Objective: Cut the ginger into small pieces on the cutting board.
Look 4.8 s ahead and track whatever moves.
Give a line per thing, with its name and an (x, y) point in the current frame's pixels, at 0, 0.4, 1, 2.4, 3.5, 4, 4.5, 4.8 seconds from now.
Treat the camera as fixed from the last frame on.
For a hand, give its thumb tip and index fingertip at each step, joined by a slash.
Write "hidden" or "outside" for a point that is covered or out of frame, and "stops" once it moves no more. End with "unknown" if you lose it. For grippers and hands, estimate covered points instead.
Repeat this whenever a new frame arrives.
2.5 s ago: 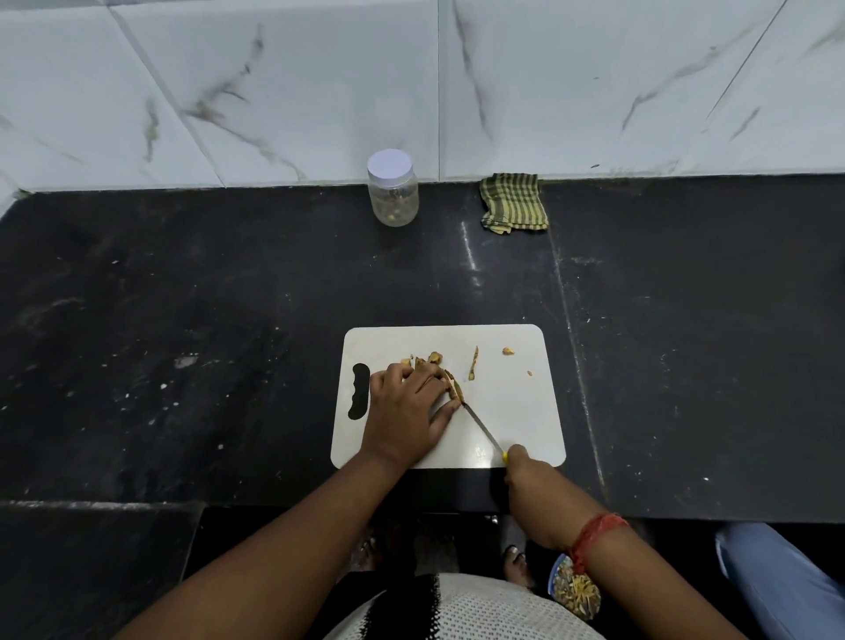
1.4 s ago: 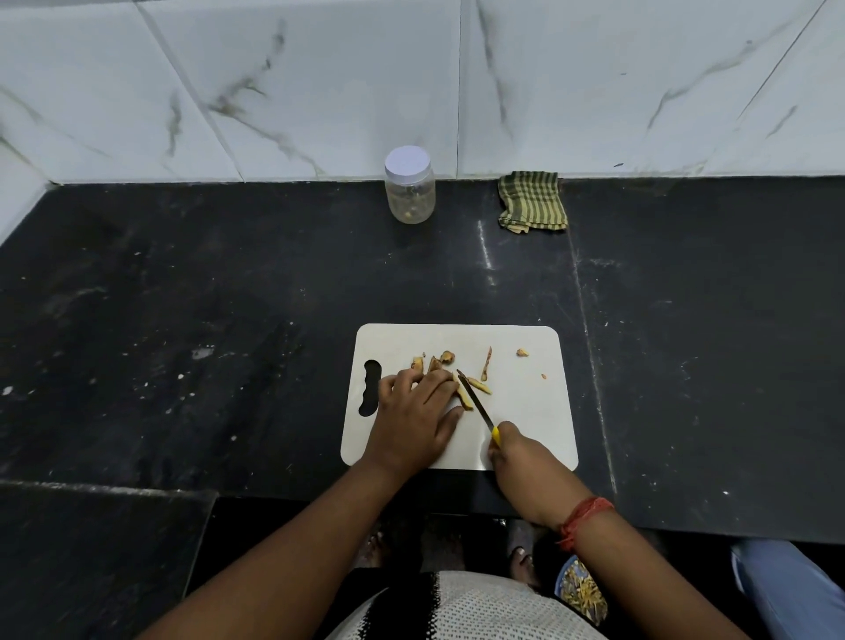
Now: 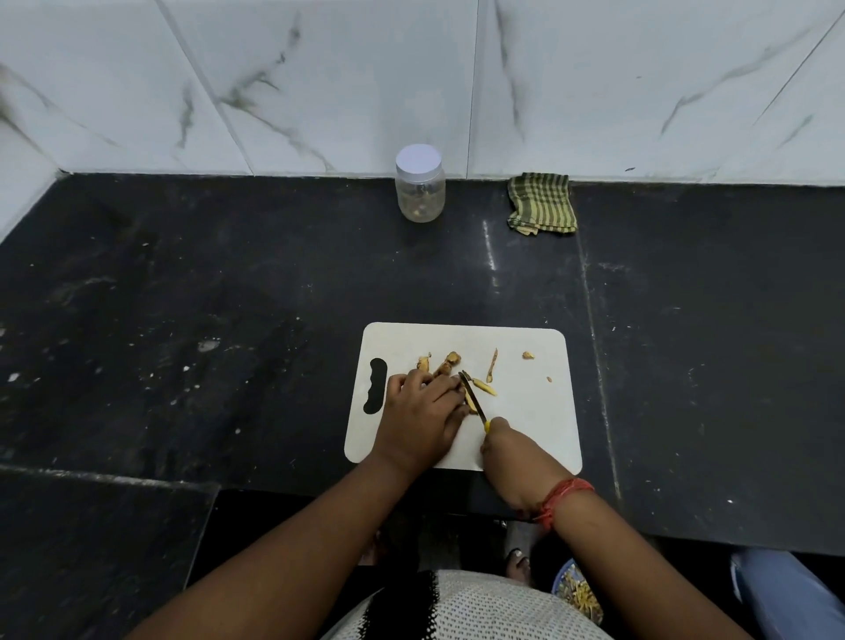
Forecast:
yellow-handled knife: (482, 414) (483, 416) (488, 429) (505, 440) (497, 404) (485, 420) (477, 429) (475, 431)
long ginger piece: (466, 397) (466, 399) (466, 399) (465, 399) (447, 396) (449, 401) stops
left hand: (463, 404)/(460, 396) (462, 403)/(457, 394) (463, 405)/(458, 395) (462, 405)/(460, 397) (459, 401)/(443, 395) (441, 400)/(445, 377) (448, 399)/(443, 380) (444, 400)/(440, 386)
right hand: (517, 459)/(499, 480) (505, 452)/(501, 478) (505, 467)/(503, 464) (522, 480)/(517, 474) (504, 434)/(506, 439) (496, 448)/(499, 457) (483, 453)/(484, 457) (488, 460)/(488, 463)

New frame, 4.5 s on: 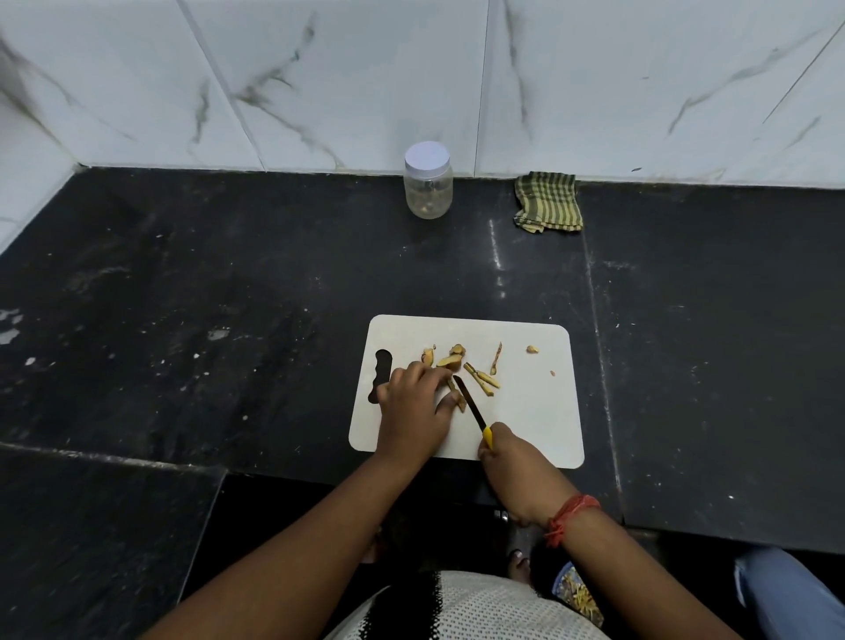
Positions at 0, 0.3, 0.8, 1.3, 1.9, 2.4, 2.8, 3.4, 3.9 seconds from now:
left hand: (451, 390)/(447, 372) (447, 392)/(444, 378) (452, 397)/(443, 386) (451, 396)/(443, 389) (457, 399)/(446, 390) (455, 389)/(446, 373) (460, 400)/(448, 382) stops
right hand: (485, 443)/(486, 447) (490, 450)/(490, 453) (491, 456)/(490, 455) (488, 450)/(487, 452) (481, 440)/(478, 437) (495, 442)/(496, 444) (492, 447)/(493, 447) (497, 451)/(493, 445) (491, 436)/(508, 476)

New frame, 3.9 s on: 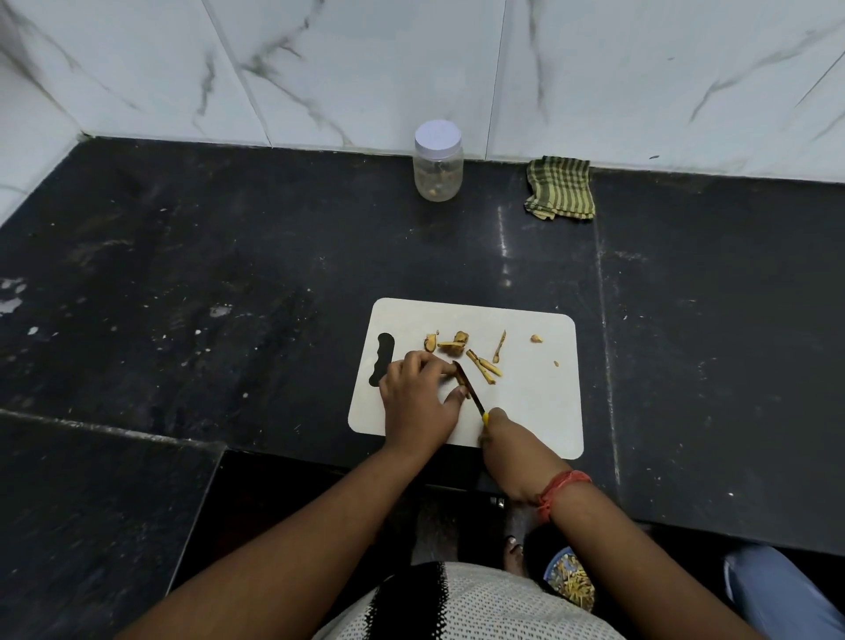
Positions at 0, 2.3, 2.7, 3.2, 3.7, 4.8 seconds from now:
left hand: (463, 387)/(451, 371) (453, 403)/(459, 367) (453, 408)/(465, 377) (453, 408)/(465, 376) (452, 408)/(465, 379) (450, 418)/(467, 387)
right hand: (491, 424)/(506, 464) (491, 428)/(494, 429) (494, 426)/(497, 422) (504, 446)/(500, 438) (505, 451)/(497, 434) (506, 458)/(500, 447)

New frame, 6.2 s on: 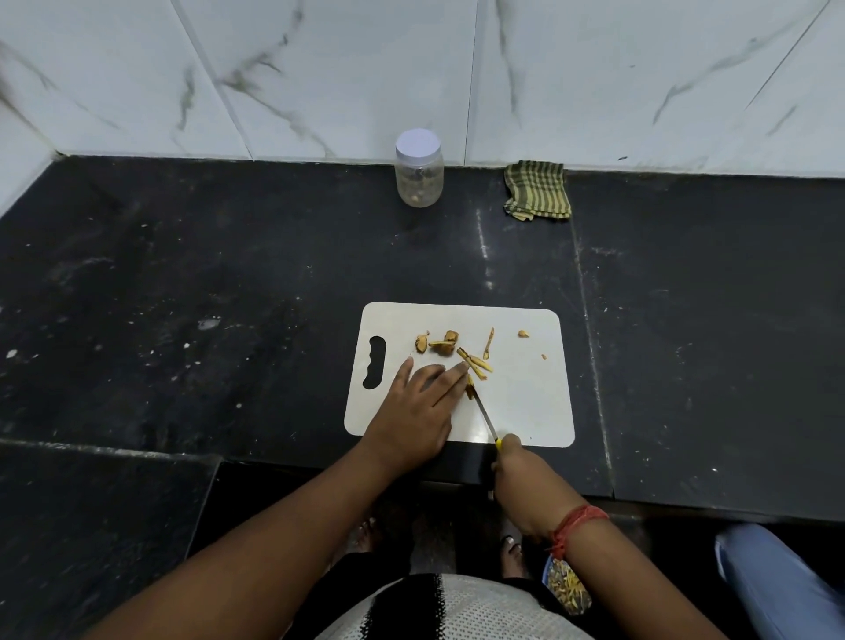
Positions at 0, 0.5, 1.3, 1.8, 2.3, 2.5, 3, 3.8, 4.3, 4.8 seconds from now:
yellow-handled knife: (490, 425) (494, 430) (507, 406) (506, 405) (497, 426) (496, 428) (493, 423) (494, 420) (497, 424) (520, 404)
left hand: (444, 415)/(461, 377) (447, 417)/(467, 377) (464, 393)/(452, 377) (476, 378)/(458, 390) (459, 383)/(470, 371) (464, 380)/(472, 374) (465, 384)/(472, 373) (469, 376)/(473, 373) (463, 363)/(467, 360) (462, 370)/(459, 367)
right hand: (511, 470)/(503, 461) (514, 478)/(508, 464) (513, 438)/(515, 441) (511, 435)/(514, 438) (504, 458)/(507, 458) (506, 460)/(508, 459) (505, 456)/(502, 451) (518, 465)/(507, 453) (524, 470)/(510, 456) (530, 442)/(532, 440)

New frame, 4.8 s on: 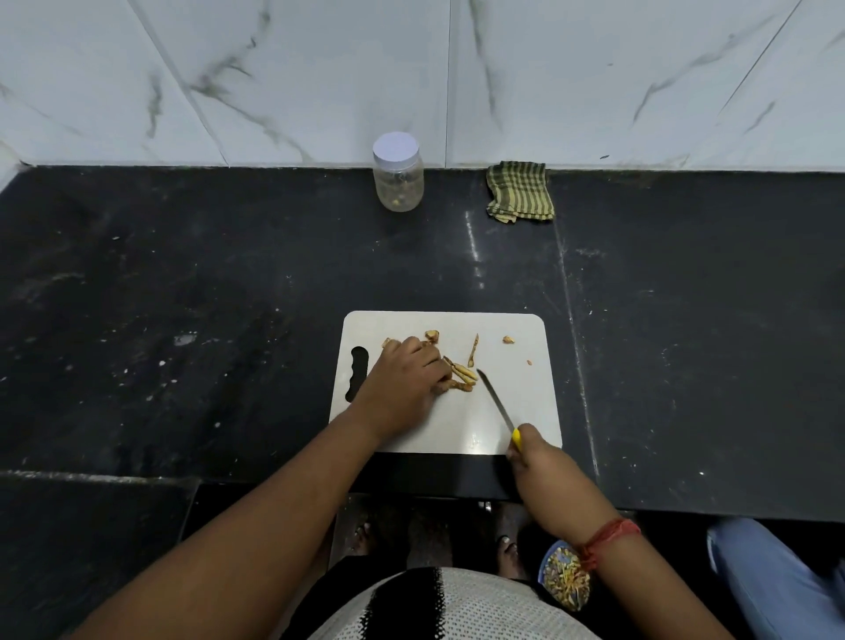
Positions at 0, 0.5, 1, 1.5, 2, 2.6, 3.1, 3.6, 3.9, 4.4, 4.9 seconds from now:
yellow-handled knife: (504, 414) (513, 383) (511, 377) (507, 370) (513, 362) (497, 372) (457, 391) (440, 393) stops
long ginger piece: (454, 384) (454, 383) (441, 376) (448, 369) (453, 364) stops
thick ginger chunk: (423, 351) (423, 351) (423, 351) (423, 351) (421, 337) (425, 364) (417, 367) stops
left hand: (446, 380)/(443, 377) (453, 388)/(438, 394) (449, 380)/(433, 373) (451, 377)/(444, 361) (431, 356)/(428, 341) (426, 367)/(421, 363) (418, 378)/(414, 361) (416, 371)/(414, 365) stops
right hand: (516, 453)/(518, 452) (514, 411)/(517, 421) (513, 405)/(515, 413) (509, 396)/(512, 405) (513, 388)/(516, 397) (498, 398)/(501, 407) (458, 417)/(465, 422) (447, 420)/(450, 423) (449, 424)/(448, 424) stops

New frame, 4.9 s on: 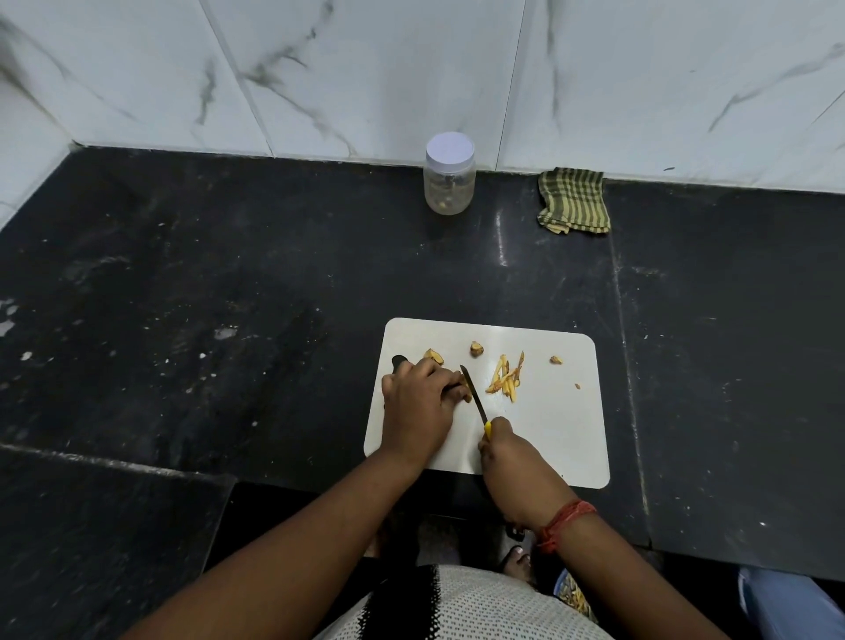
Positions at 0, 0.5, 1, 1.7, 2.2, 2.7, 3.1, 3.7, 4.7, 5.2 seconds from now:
yellow-handled knife: (482, 412) (477, 410) (481, 420) (503, 426) (498, 418) (481, 410) (482, 412) (485, 414) (504, 394) (495, 416)
left hand: (459, 384)/(458, 380) (458, 385)/(459, 383) (457, 387)/(456, 381) (457, 380)/(453, 376) (445, 389)/(442, 370) (454, 383)/(447, 371) (453, 385)/(449, 374) (458, 371)/(459, 376) stops
right hand: (495, 449)/(490, 444) (491, 445)/(490, 430) (503, 462)/(494, 442) (524, 467)/(514, 442) (517, 455)/(509, 442) (494, 441)/(492, 439) (496, 445)/(494, 441) (500, 447)/(496, 444) (506, 423)/(509, 426) (501, 447)/(503, 448)

